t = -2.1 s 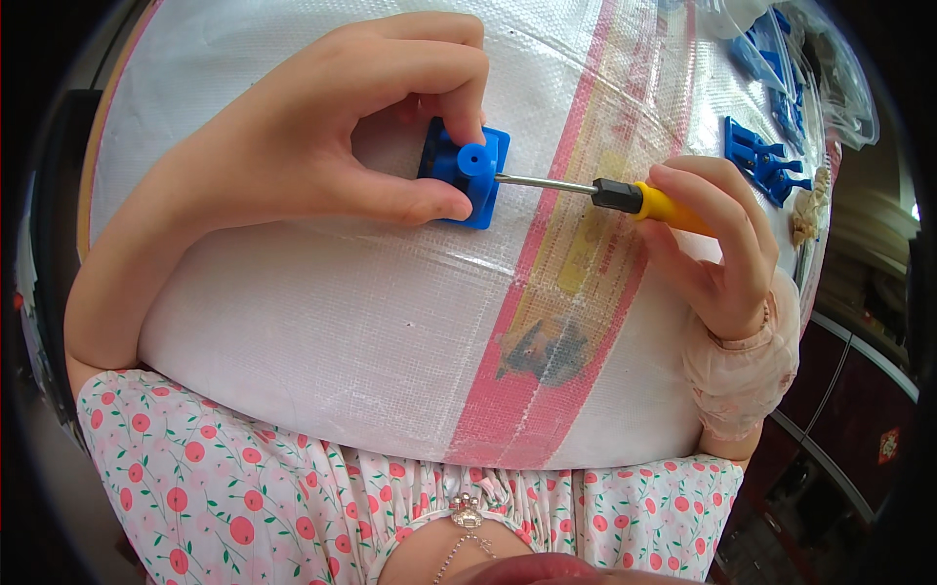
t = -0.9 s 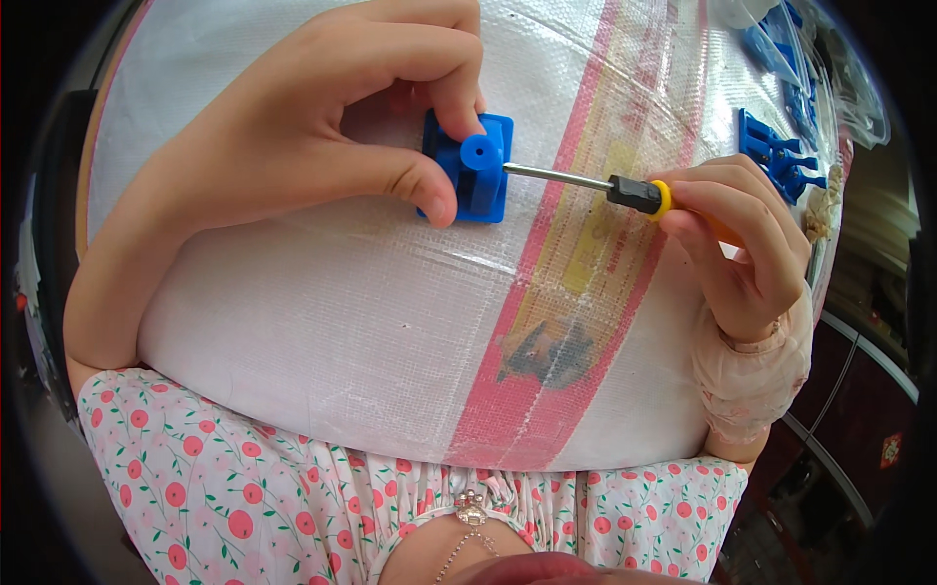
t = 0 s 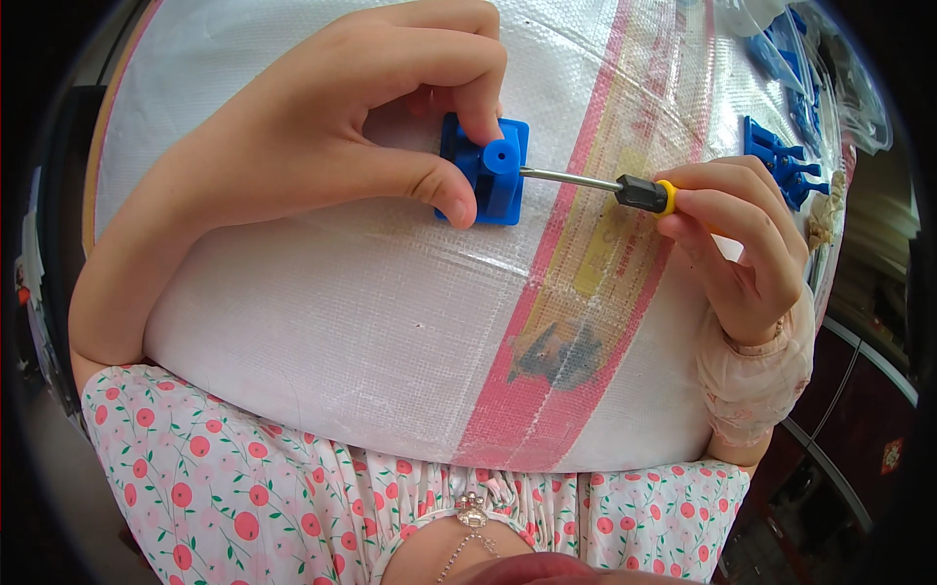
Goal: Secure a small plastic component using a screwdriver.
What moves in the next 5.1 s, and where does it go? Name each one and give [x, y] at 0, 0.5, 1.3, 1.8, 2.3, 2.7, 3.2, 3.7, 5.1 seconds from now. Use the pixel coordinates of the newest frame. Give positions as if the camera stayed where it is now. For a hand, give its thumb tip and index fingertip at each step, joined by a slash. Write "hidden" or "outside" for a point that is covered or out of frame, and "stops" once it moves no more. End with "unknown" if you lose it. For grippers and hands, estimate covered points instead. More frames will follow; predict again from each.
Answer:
left hand: [435, 257]/[437, 146] [442, 262]/[440, 145] [460, 250]/[449, 159] [477, 245]/[456, 164] [428, 255]/[421, 135] [428, 259]/[419, 140] [434, 259]/[430, 140] [437, 273]/[439, 147] [446, 249]/[446, 147]

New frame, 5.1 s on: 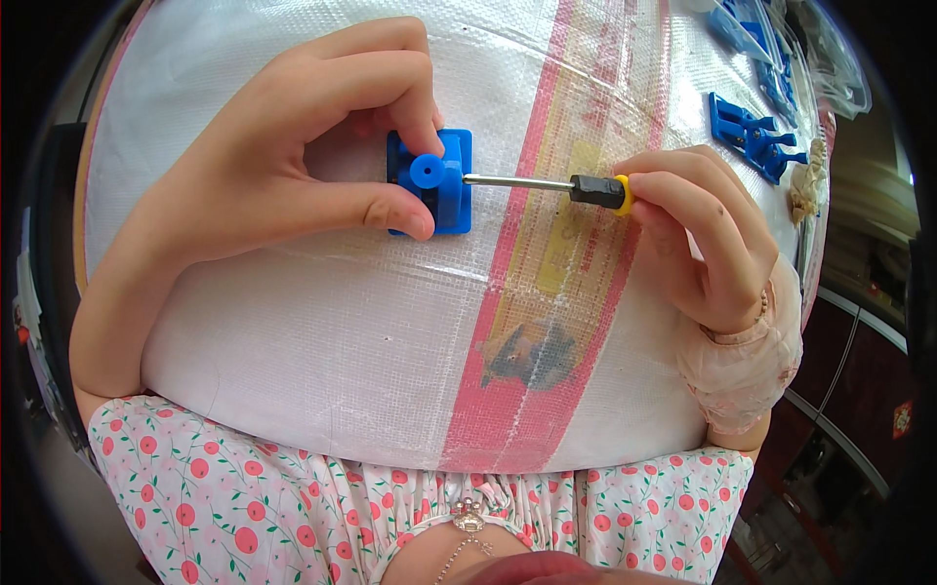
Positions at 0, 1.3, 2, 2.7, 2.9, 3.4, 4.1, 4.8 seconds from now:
left hand: [407, 264]/[396, 165] [418, 265]/[401, 161] [427, 265]/[425, 162] [433, 248]/[415, 157] [429, 250]/[412, 161] [429, 256]/[416, 169] [434, 253]/[420, 181] [432, 254]/[416, 181]
right hand: [622, 209]/[637, 181] [631, 196]/[646, 166] [623, 201]/[640, 165] [626, 210]/[632, 163] [624, 213]/[632, 167] [629, 215]/[642, 178] [624, 218]/[633, 168] [638, 220]/[635, 175]

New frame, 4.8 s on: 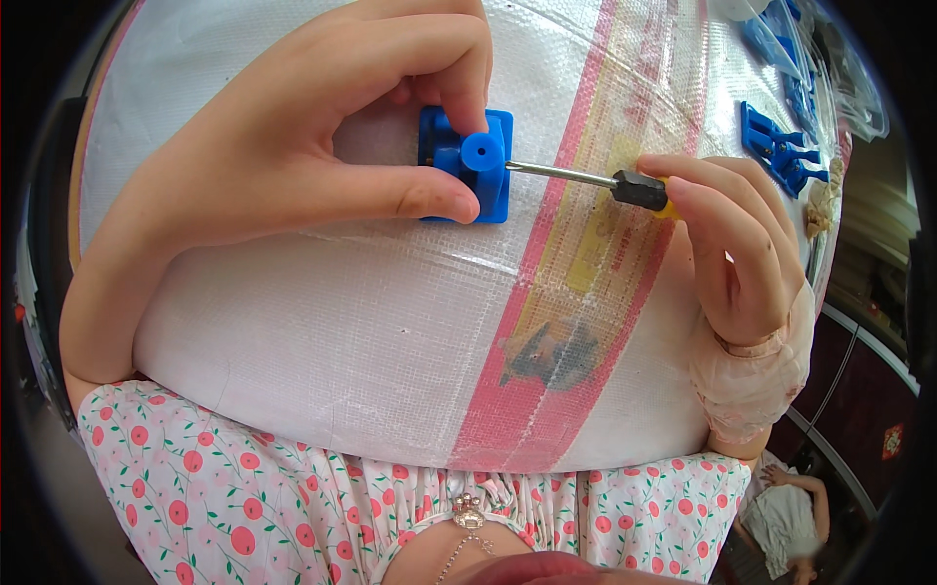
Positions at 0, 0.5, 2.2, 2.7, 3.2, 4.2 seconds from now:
yellow and black screwdriver: [632, 187] [632, 175] [629, 166] [635, 164] [635, 170] [632, 189]
right hand: [664, 220]/[670, 175] [671, 186]/[695, 143] [678, 184]/[679, 151] [676, 187]/[683, 153] [681, 190]/[690, 161] [672, 211]/[667, 167]

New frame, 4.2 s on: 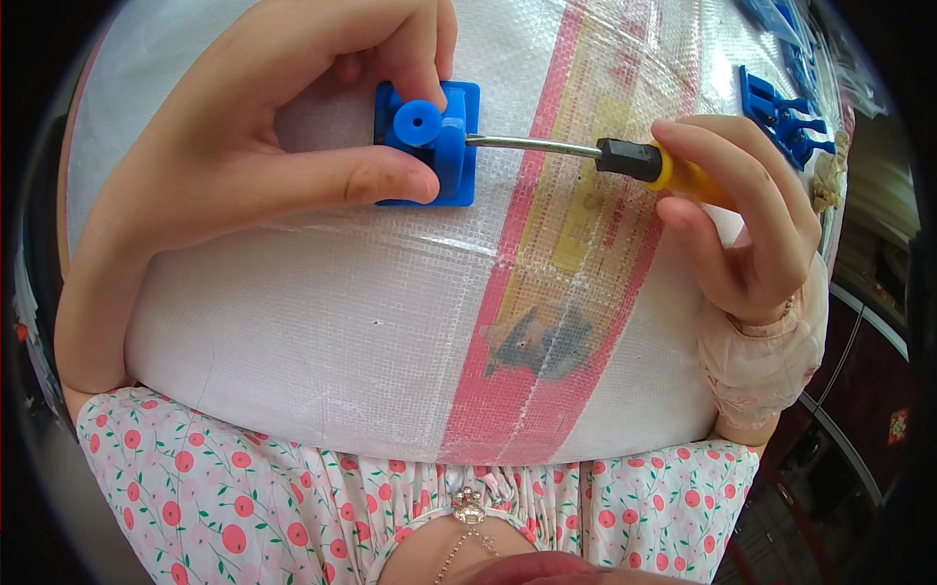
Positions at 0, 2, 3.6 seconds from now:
right hand: [667, 180]/[658, 132] [653, 193]/[666, 158] [658, 187]/[679, 155]

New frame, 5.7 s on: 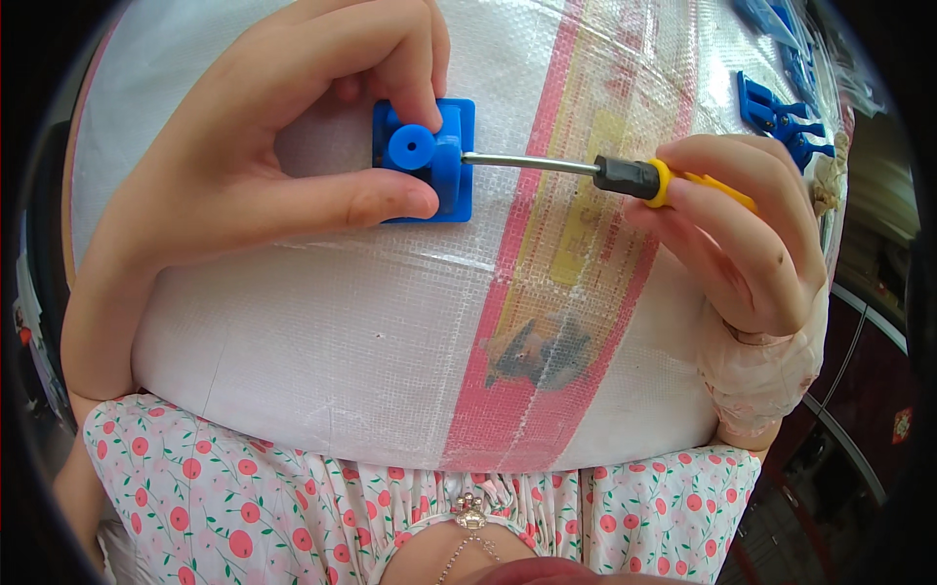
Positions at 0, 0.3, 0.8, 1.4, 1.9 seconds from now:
left hand: [412, 247]/[389, 155] [410, 234]/[394, 139] [401, 239]/[386, 147] [393, 221]/[382, 137] [414, 244]/[385, 155]
right hand: [649, 207]/[670, 183] [644, 216]/[665, 187] [648, 221]/[655, 197] [648, 222]/[659, 199] [650, 220]/[655, 191]

